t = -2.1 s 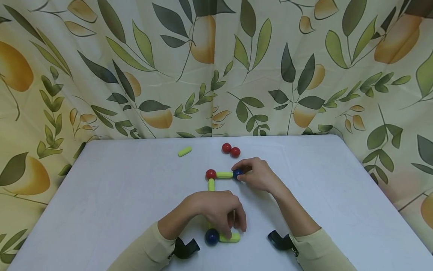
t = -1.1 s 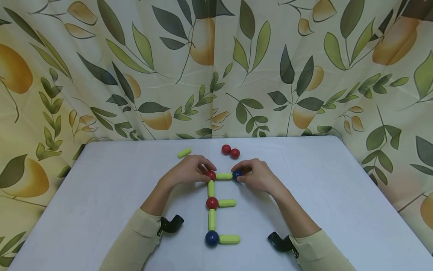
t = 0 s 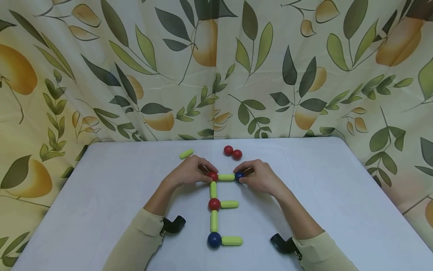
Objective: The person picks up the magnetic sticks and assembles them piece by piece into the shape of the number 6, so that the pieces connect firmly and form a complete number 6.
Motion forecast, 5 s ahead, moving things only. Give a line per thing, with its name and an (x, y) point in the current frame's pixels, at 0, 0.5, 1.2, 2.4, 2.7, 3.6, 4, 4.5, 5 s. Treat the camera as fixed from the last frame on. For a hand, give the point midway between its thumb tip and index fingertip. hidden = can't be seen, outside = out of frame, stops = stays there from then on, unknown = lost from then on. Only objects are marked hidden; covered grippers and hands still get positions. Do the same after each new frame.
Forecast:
red magnetic ball: (237, 154) (237, 154) (237, 155) (241, 156) (244, 158) (247, 177) (247, 198) (244, 203) (244, 205)
right hand: (244, 176) (246, 172) (246, 151) (248, 155) (251, 156) (253, 177) (251, 198) (248, 204) (247, 207)

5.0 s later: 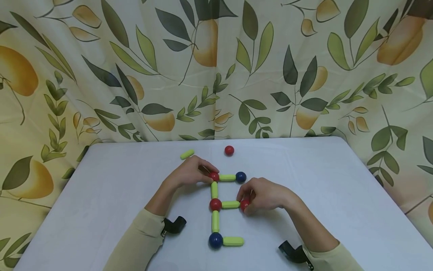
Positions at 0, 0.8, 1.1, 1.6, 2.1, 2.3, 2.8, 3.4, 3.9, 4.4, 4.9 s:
left hand: (224, 177) (223, 177) (223, 177) (223, 177) (223, 177) (223, 177) (224, 177) (223, 177) (223, 177) (220, 173) (207, 161)
right hand: (248, 207) (248, 206) (248, 206) (247, 206) (248, 205) (248, 206) (249, 197) (250, 174) (246, 176) stops

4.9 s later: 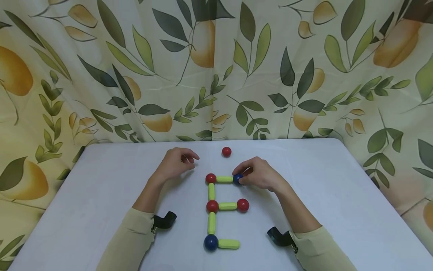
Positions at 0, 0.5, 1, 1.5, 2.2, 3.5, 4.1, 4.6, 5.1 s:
lime green magnetic stick: (185, 154) (185, 154) (185, 157) (186, 159) (190, 165) (234, 205) (244, 219) (245, 222) (249, 222)
left hand: (204, 162) (196, 153) (195, 155) (195, 157) (200, 162) (243, 200) (253, 214) (254, 218) (254, 221)

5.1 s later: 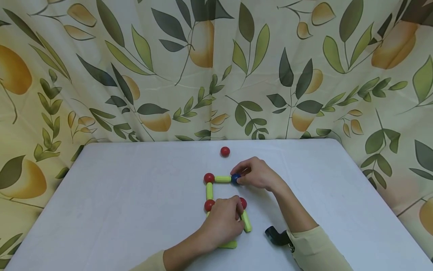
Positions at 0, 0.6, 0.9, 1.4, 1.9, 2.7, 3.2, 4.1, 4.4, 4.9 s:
left hand: (251, 220) (258, 227) (256, 226) (256, 229) (253, 229) (237, 197) (218, 176) stops

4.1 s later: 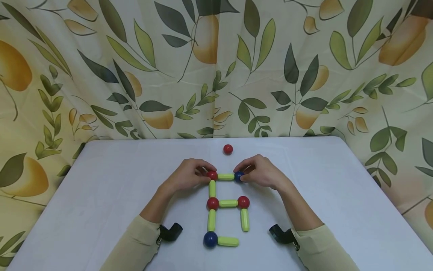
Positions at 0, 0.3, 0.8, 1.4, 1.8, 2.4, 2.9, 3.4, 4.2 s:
red magnetic ball: (228, 150) (228, 150) (228, 150) (228, 150) (228, 150) (228, 151) (229, 152) (231, 154) (236, 163)
right hand: (244, 175) (244, 174) (245, 175) (243, 158) (238, 146) (234, 150) (234, 151) (236, 153) (241, 162)

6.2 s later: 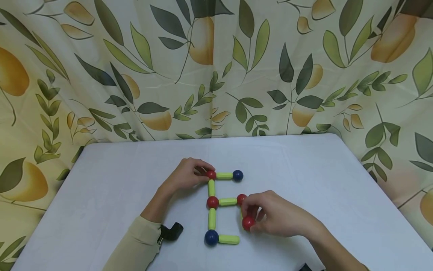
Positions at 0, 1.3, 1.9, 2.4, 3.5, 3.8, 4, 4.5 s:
red magnetic ball: (249, 224) (247, 235) stops
left hand: (220, 175) (220, 175) (220, 175) (220, 175) (219, 175) (220, 175) (219, 173) (228, 205)
right hand: (254, 223) (252, 226) (249, 198) stops

